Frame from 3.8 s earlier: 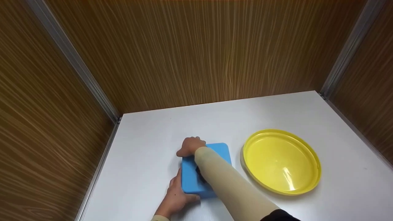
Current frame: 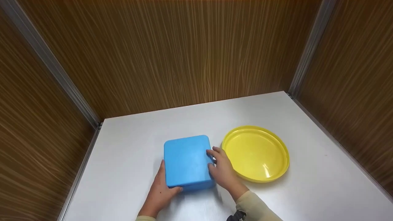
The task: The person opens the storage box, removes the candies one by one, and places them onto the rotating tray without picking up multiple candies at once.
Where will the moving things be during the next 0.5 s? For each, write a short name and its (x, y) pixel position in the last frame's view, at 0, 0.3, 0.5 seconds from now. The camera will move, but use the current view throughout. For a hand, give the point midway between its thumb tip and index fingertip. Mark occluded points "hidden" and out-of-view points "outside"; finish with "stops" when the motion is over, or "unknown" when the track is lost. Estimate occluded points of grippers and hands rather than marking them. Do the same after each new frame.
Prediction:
blue square lid: (188, 161) (180, 160) (170, 162)
left hand: (175, 171) (168, 167) (153, 166)
right hand: (210, 155) (203, 156) (192, 159)

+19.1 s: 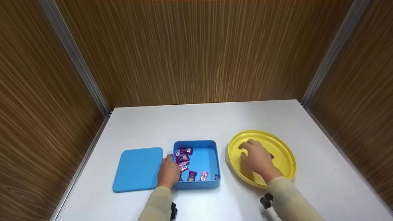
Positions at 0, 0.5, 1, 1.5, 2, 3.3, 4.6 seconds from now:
small pink and white candy: (184, 168) (184, 168) (184, 168) (186, 169) (188, 170) (198, 153) (253, 150)
right hand: (243, 151) (205, 161) (189, 163) (185, 165) (193, 163) (203, 154) (258, 151)

